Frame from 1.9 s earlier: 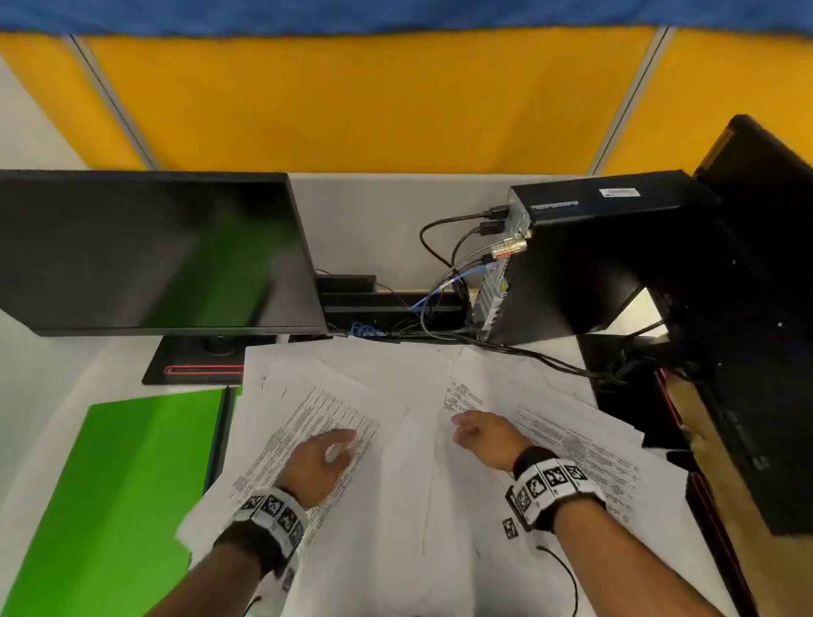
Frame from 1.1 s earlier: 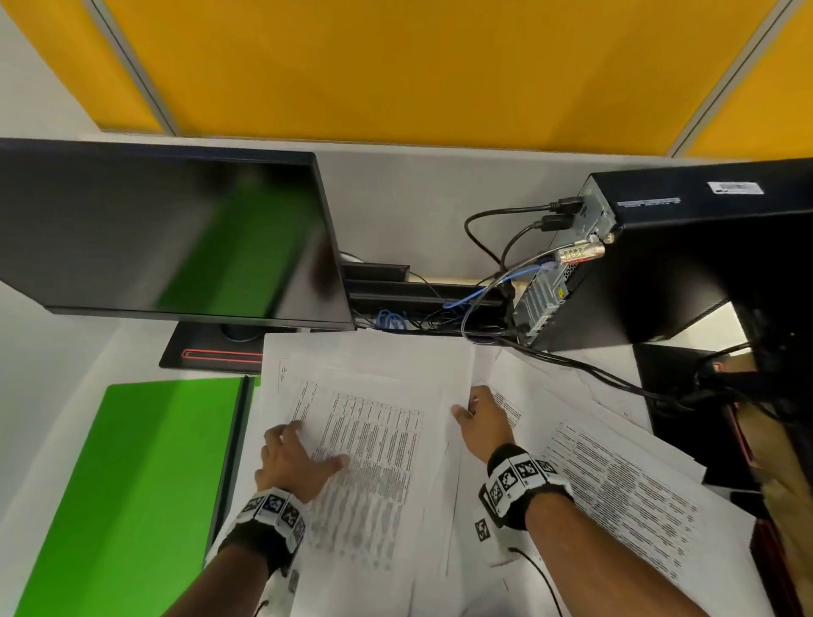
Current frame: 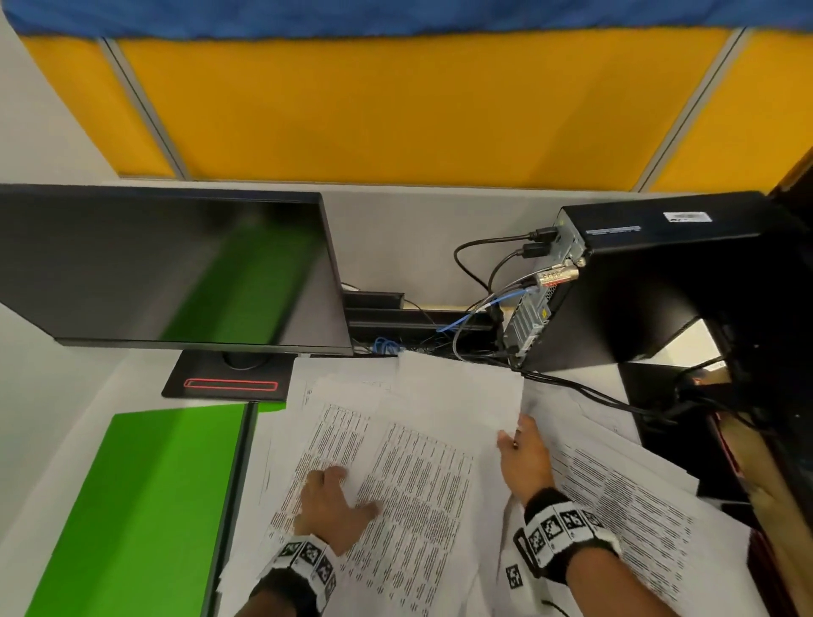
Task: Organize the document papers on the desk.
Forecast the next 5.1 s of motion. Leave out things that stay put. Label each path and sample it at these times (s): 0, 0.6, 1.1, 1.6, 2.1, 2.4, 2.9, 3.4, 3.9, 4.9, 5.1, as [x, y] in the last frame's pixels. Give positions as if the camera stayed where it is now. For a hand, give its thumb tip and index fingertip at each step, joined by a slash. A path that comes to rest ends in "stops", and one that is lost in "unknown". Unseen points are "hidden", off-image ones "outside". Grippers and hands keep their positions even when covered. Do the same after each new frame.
stack of white document papers: [422, 490] [413, 495] [424, 480] [421, 487] [484, 472] [467, 442] [433, 498] [439, 493] [447, 497] [393, 496] [401, 501]
bunch of printed table sheets: [629, 515] [629, 515] [629, 515] [629, 515] [629, 515] [629, 515] [629, 515] [629, 515] [629, 515] [616, 526] [613, 521]
left hand: [383, 500]/[345, 470] [359, 476]/[349, 476] [378, 461]/[348, 429] [384, 455]/[357, 424] [379, 476]/[365, 447] [408, 450]/[404, 444] [401, 475]/[394, 462] [398, 400]/[394, 383] [399, 389]/[402, 391] [336, 447]/[324, 436] [350, 465]/[326, 448]
right hand: [503, 433]/[503, 421] [468, 496]/[473, 463] [473, 498]/[470, 448] [468, 478]/[468, 448] [519, 432]/[512, 408] [527, 406]/[526, 374] [484, 452]/[485, 435] [464, 425]/[493, 388] [466, 385]/[479, 365] [572, 490]/[586, 446] [568, 483]/[565, 440]

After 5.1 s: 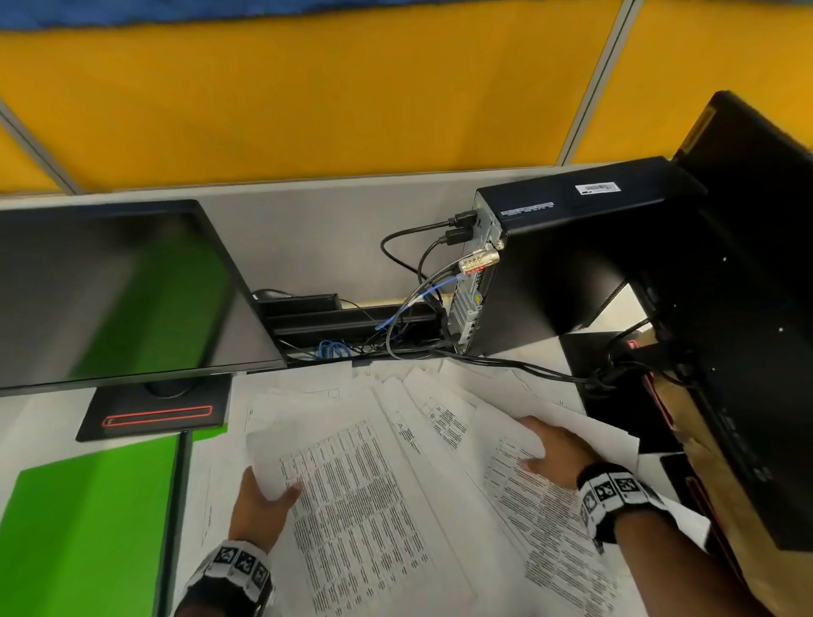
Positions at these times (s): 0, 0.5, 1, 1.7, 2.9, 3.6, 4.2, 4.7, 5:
stack of white document papers: [358, 509] [358, 515] [356, 538] [335, 567] [367, 495] [364, 507] [361, 502] [369, 494] [377, 503]
bunch of printed table sheets: [553, 502] [548, 477] [441, 461] [368, 508] hidden hidden hidden hidden hidden
left hand: [299, 483]/[272, 468] [300, 484]/[276, 471] [280, 480]/[275, 469] [302, 487]/[274, 471] [272, 480]/[276, 471] [269, 485]/[278, 475] [280, 435]/[269, 418] [308, 423]/[304, 417] [336, 454]/[308, 437]
right hand: [520, 462]/[514, 421] [547, 414]/[534, 394] [517, 386]/[505, 373] [436, 437]/[436, 410] [421, 410]/[421, 375] [421, 441]/[420, 407] [409, 458]/[411, 442] [358, 416]/[349, 387] [364, 415]/[373, 402]

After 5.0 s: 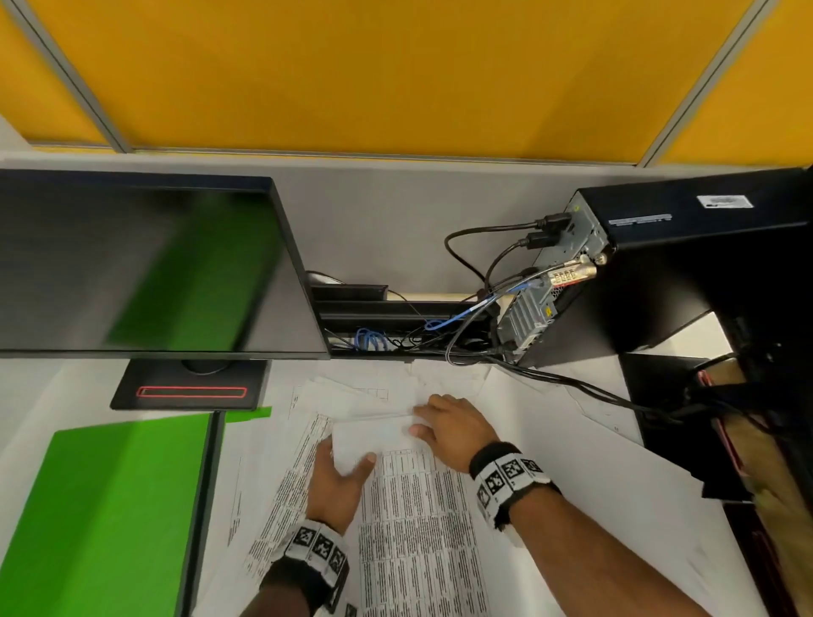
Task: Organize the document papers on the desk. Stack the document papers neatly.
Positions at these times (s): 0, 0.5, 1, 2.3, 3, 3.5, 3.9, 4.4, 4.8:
stack of white document papers: [413, 515] [370, 516] [370, 514] [380, 544] [379, 528] [368, 523] [371, 534] [372, 529] [373, 527]
few white paper sheets: [508, 560] [468, 502] [453, 473] [378, 522] hidden hidden hidden hidden hidden
bunch of blank white sheets: [610, 483] [610, 483] [610, 483] [610, 483] [610, 483] [610, 483] [610, 483] [540, 505] [535, 508]
left hand: [373, 457]/[344, 434] [309, 471]/[280, 465] [317, 487]/[287, 476] [290, 467]/[283, 465] [313, 432]/[281, 406] [306, 433]/[278, 423] [314, 448]/[281, 439] [325, 459]/[285, 437] [328, 461]/[288, 436]
right hand: [409, 422]/[413, 404] [460, 482]/[491, 450] [454, 487]/[466, 446] [456, 479]/[445, 452] [433, 445]/[444, 415] [422, 486]/[432, 415] [530, 439]/[519, 398] [533, 447]/[564, 402] [534, 475]/[554, 424]

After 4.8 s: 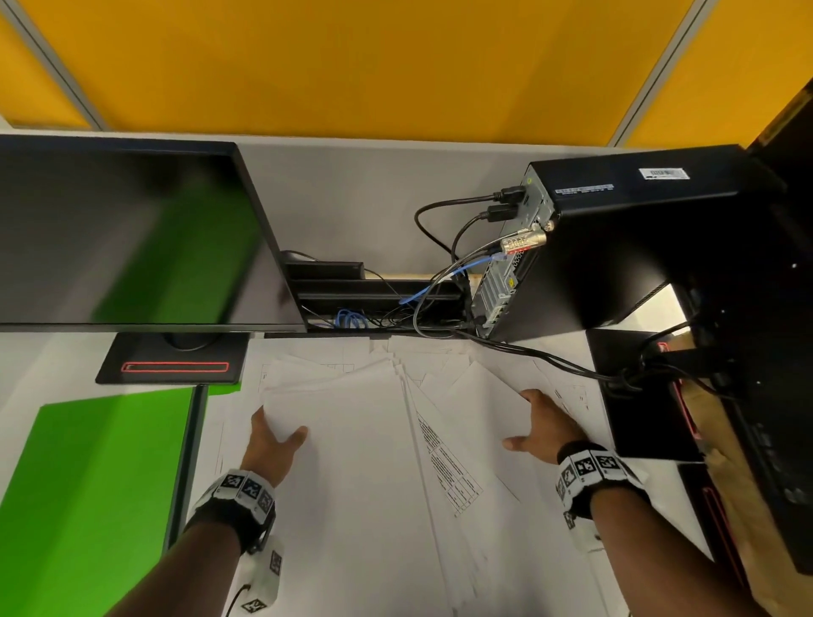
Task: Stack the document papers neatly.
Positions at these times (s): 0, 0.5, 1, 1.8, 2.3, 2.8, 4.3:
stack of white document papers: [349, 490] [353, 491] [355, 493] [321, 540] [351, 490] [346, 476] [358, 489]
bunch of blank white sheets: [502, 471] [509, 474] [530, 451] [393, 403] [344, 485] hidden hidden
left hand: [306, 428]/[268, 406] [306, 430]/[267, 406] [304, 427]/[267, 407] [294, 420]/[275, 406] [285, 415]/[257, 407] [302, 391]/[267, 360] [309, 427]/[285, 421]
right hand: [503, 441]/[523, 394] [514, 441]/[526, 406] [535, 402]/[524, 378] [450, 380]/[456, 345] [408, 438]/[420, 407] [392, 373]/[397, 351] [448, 414]/[469, 400]

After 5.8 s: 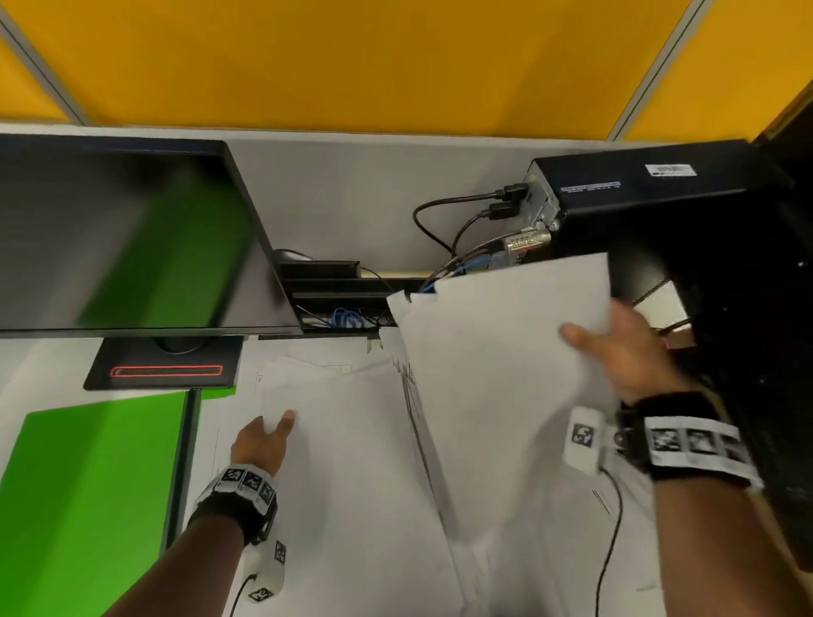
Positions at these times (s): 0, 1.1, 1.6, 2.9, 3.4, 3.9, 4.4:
stack of white document papers: [356, 490] [354, 492] [349, 515] [360, 476] [360, 479] [369, 477] [369, 481]
sheaf of blank white sheets: [502, 382] [487, 424] [451, 378] [350, 446] hidden hidden hidden
sheaf of printed sheets: hidden hidden hidden [498, 429] [498, 429] [466, 425] [503, 452]
left hand: [293, 410]/[260, 420] [293, 412]/[266, 425] [290, 412]/[263, 418] [294, 381]/[292, 373] [295, 386]/[283, 384] [302, 384]/[297, 383] [309, 391]/[286, 382]
right hand: [552, 330]/[557, 307] [510, 350]/[524, 351] [528, 307]/[538, 267] [395, 383]/[415, 366] [403, 388]/[408, 365] [471, 393]/[494, 369] [525, 417]/[531, 388]

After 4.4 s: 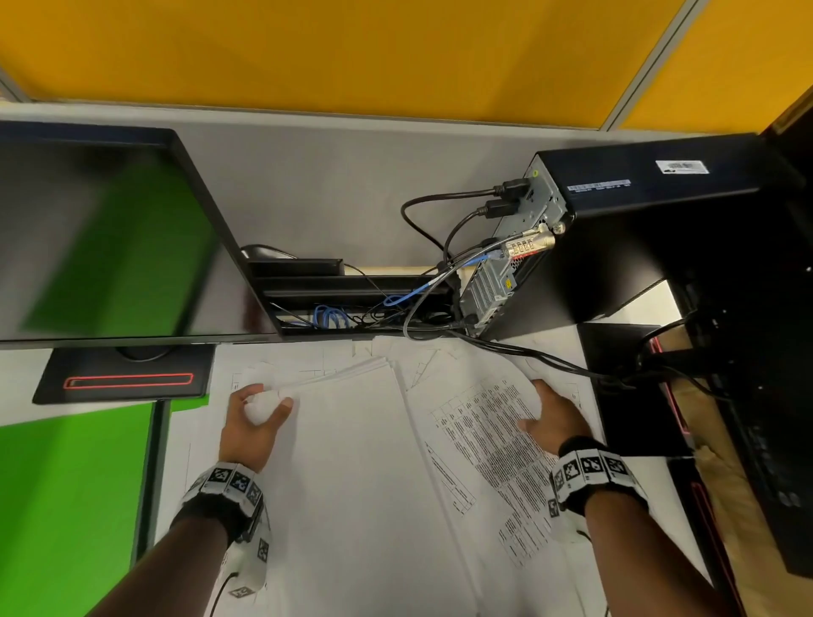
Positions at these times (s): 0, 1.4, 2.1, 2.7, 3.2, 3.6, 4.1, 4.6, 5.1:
stack of white document papers: [356, 494] [359, 494] [359, 496] [359, 492] [361, 505] [357, 501] [324, 586] [353, 497] [356, 485]
sheaf of printed sheets: [495, 458] [504, 460] [497, 459] [551, 439] [507, 358] [559, 228] [381, 425] [350, 486] [353, 480]
left hand: [289, 400]/[264, 391] [294, 412]/[251, 390] [290, 416]/[245, 391] [291, 417]/[255, 392] [284, 406]/[255, 394] [283, 406]/[256, 394] [248, 401]/[253, 388] [272, 410]/[245, 383] [278, 394]/[269, 373]
right hand: [518, 420]/[524, 390] [531, 417]/[538, 405] [516, 424]/[519, 405] [584, 388]/[583, 378] [569, 320]/[579, 293] [654, 236]/[696, 193] [435, 405]/[445, 380] [379, 426]/[404, 377] [375, 393]/[393, 339]

